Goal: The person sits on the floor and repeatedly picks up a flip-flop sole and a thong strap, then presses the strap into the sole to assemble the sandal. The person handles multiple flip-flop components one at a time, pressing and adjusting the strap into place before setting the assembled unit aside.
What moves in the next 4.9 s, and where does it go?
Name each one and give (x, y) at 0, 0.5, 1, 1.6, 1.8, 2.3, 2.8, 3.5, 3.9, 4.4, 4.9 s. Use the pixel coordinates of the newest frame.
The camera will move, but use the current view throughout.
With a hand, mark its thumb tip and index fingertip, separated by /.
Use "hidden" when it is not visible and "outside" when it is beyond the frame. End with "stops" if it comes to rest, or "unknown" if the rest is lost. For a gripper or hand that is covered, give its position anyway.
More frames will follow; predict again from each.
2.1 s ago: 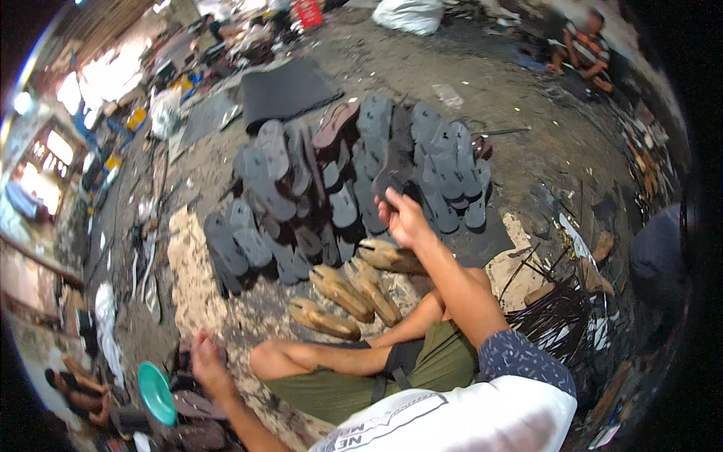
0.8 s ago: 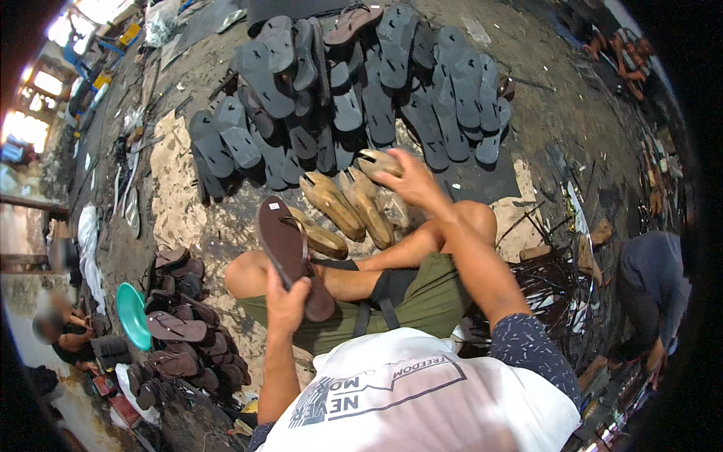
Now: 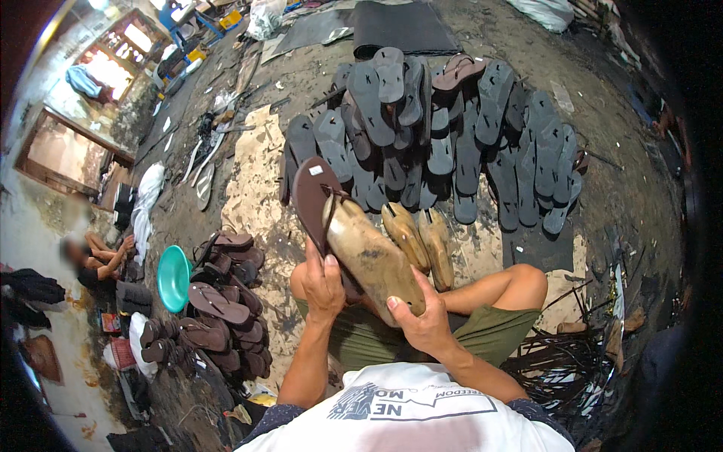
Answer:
brown flip-flop with grey sole: (325, 220) (318, 239) (348, 266) (395, 297) (386, 310) (363, 269) (374, 243) (298, 225) (220, 305) stops
brown flip-flop with grey sole: (549, 160) (549, 160) (549, 160) (549, 160) (549, 160) (549, 160) (549, 160) (549, 160) (549, 160) (530, 141) (411, 304)
wooden shoe last: (373, 258) (358, 273) (354, 273) (379, 311) (369, 322) (350, 297) (356, 275) (362, 252) (483, 226) (481, 234) (481, 234)
left hand: (332, 258)/(314, 229) (263, 204)/(274, 170) (288, 222)/(306, 192) (364, 332)/(354, 288) (351, 353)/(347, 304) (318, 332)/(348, 251) (386, 293)/(367, 255) (289, 252)/(299, 235) (162, 317)/(156, 324) (217, 260)/(214, 245) (396, 283)/(392, 268)
right hand: (392, 303)/(403, 270) (394, 322)/(403, 282) (384, 323)/(401, 286) (416, 307)/(396, 308) (412, 326)/(411, 351) (422, 320)/(394, 329) (414, 299)/(413, 258) (388, 288)/(390, 268) (505, 214)/(509, 210) (519, 149)/(511, 161) (407, 271)/(404, 269)

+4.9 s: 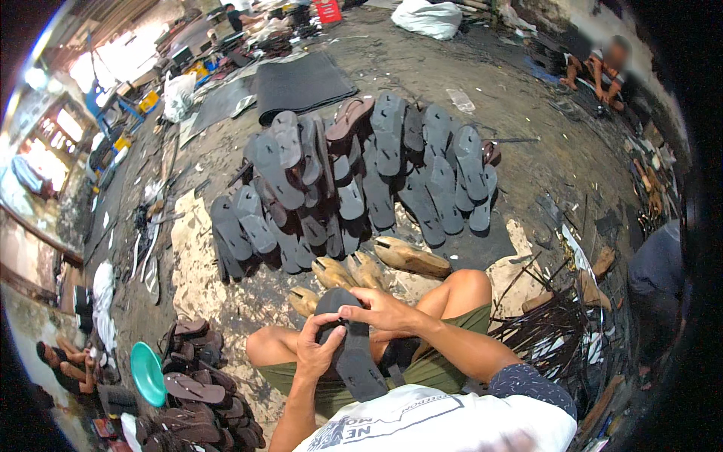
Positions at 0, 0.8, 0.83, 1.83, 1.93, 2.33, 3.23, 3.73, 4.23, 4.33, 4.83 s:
brown flip-flop with grey sole: (350, 345) (312, 332) (311, 335) (265, 316) (263, 318) (288, 317) (325, 348) (326, 344) (313, 355) (308, 356) (302, 325)
wooden shoe last: (368, 273) (368, 273) (374, 288) (302, 312) (294, 315) (299, 320) (317, 382) (356, 357) (362, 366) (357, 364) (320, 337)
left hand: (340, 330)/(332, 318) (344, 351)/(310, 323) (335, 353)/(311, 326) (211, 285)/(230, 256) (211, 282)/(226, 253) (321, 329)/(273, 311) (290, 399)/(283, 361) (325, 368)/(321, 340) (320, 397)/(346, 395) (324, 396)/(346, 397) (299, 363)/(268, 308)
right hand: (344, 316)/(344, 315) (351, 301)/(352, 288) (363, 302)/(369, 279) (331, 359)/(337, 317) (329, 363)/(334, 324) (330, 367)/(323, 324) (372, 370)/(387, 394) (355, 289)/(332, 300) (345, 292)/(320, 308) (339, 292)/(319, 308) (353, 313)/(326, 320)

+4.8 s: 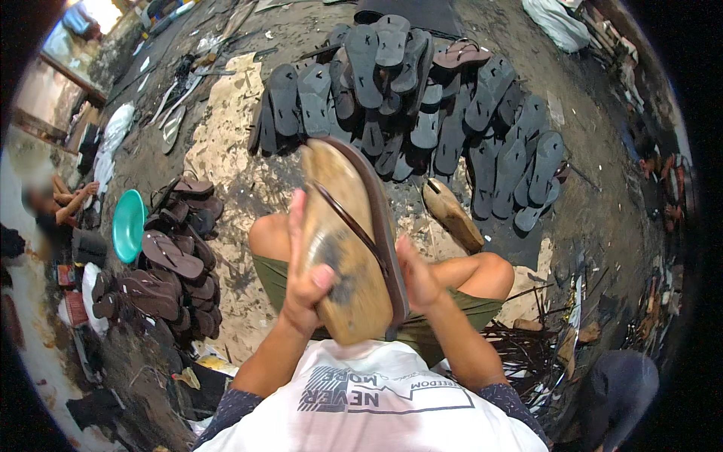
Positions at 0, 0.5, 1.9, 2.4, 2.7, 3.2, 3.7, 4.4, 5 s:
brown flip-flop with grey sole: (375, 232) (360, 196) (174, 258) stops
brown flip-flop with grey sole: (488, 93) (488, 93) (488, 93) (475, 83) (500, 86) (356, 220) (367, 285) (357, 234) (315, 184)
wooden shoe last: (453, 215) (453, 215) (453, 215) (453, 215) (453, 215) (453, 215) (453, 215) (448, 208) (364, 227)
wooden shoe last: (345, 249) hidden (411, 224) stops
left hand: (335, 276)/(309, 193) (357, 246)/(350, 209) (147, 244)/(141, 235) (243, 208)/(246, 193) (228, 231)/(234, 215) (329, 195)/(324, 170) (358, 267)/(353, 253) (366, 260)/(356, 227) (312, 212)/(297, 183)
right hand: (399, 240)/(357, 234) (380, 266)/(387, 218) (465, 133)/(479, 138) (475, 114)/(486, 123) (498, 99)/(490, 102) (364, 281)/(360, 282) (368, 261)/(371, 239) (455, 234)/(464, 208) (387, 270)/(399, 242)

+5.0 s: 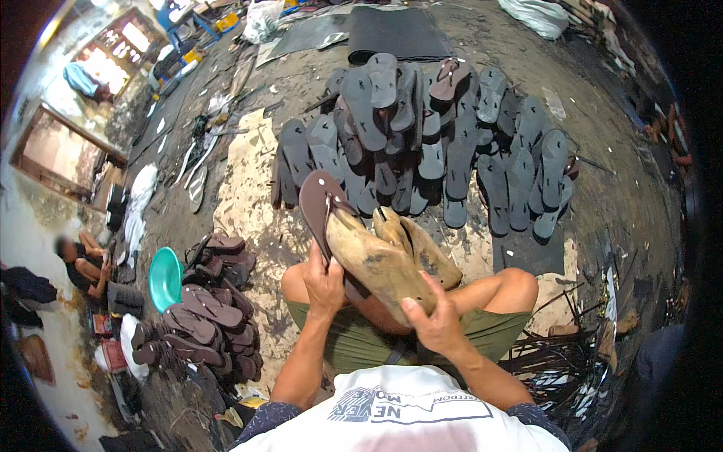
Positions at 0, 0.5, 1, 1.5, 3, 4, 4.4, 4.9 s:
brown flip-flop with grey sole: (333, 232) (335, 258) (365, 249) (393, 297) (353, 244) (211, 308) stops
brown flip-flop with grey sole: (520, 189) (520, 189) (520, 189) (520, 189) hidden (515, 188) (521, 166) (516, 172)
wooden shoe last: (381, 266) (358, 262) (360, 247) (365, 320) hidden (472, 239) stops
left hand: (334, 257)/(317, 233) (326, 230)/(307, 185) (383, 267)/(341, 236) (353, 345)/(345, 285) (367, 313)/(320, 253) (163, 289)/(157, 281) (251, 241)/(252, 226) (314, 245)/(321, 228)
right hand: (407, 301)/(417, 274) (374, 322)/(395, 286) (380, 293)/(388, 259) (410, 308)/(399, 322) (384, 304)/(402, 254) (511, 212)/(521, 221) (525, 191)/(516, 194) (523, 205)/(512, 208)

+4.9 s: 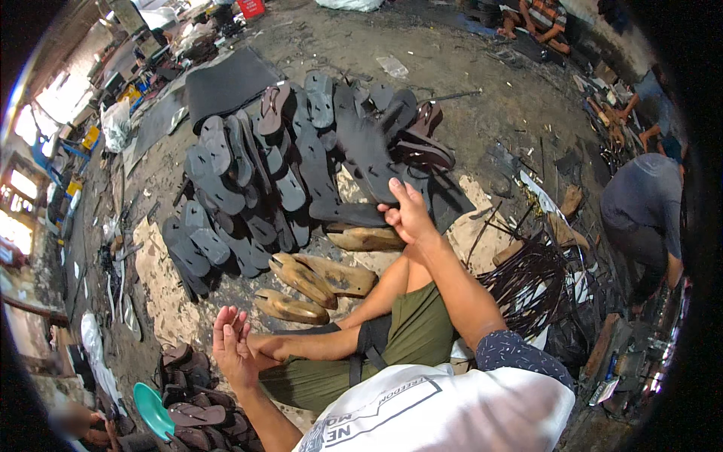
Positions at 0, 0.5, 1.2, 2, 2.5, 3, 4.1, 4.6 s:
brown flip-flop with grey sole: (371, 156) (305, 338) (286, 346) (250, 319) (215, 313) (181, 361) (304, 327) (326, 320)
wooden shoe last: (339, 276) (339, 276) (339, 276) (321, 260) (279, 317) (260, 326) hidden (294, 311)
left hand: (226, 324)/(226, 306) (287, 326)/(279, 315) (302, 326)/(270, 311) (248, 332)/(246, 336) (265, 334)/(247, 314) (177, 319)/(175, 292) (328, 281)/(299, 249) (335, 275)/(307, 240)
right hand: (391, 182)/(383, 190) (323, 333)/(321, 320) (306, 315)/(303, 308) (327, 278)/(328, 258) (313, 352)/(309, 315) (308, 363)/(300, 329) (311, 326)/(312, 347) (295, 275)/(282, 298)

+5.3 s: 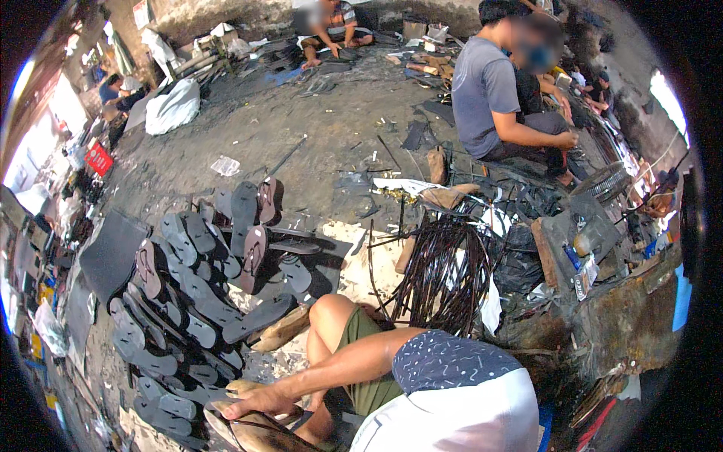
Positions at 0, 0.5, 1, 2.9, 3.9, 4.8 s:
brown flip-flop with grey sole: (254, 433) (212, 435) (199, 435) hidden hidden outside
brown flip-flop with grey sole: (259, 318) (259, 318) (259, 318) (256, 318) (300, 419) (277, 434)
wooden shoe last: (262, 437) outside hidden (274, 365) stops
left hand: (254, 388)/(223, 375) (232, 447)/(203, 423) (258, 434)/(241, 420) (38, 308)/(18, 296) (268, 422)/(268, 415) (302, 438)/(271, 432)
right hand: (227, 417)/(229, 424) (271, 425)/outside (274, 431)/(247, 400) (251, 316)/(240, 311) (267, 417)/(264, 404) (272, 363)/(259, 349)

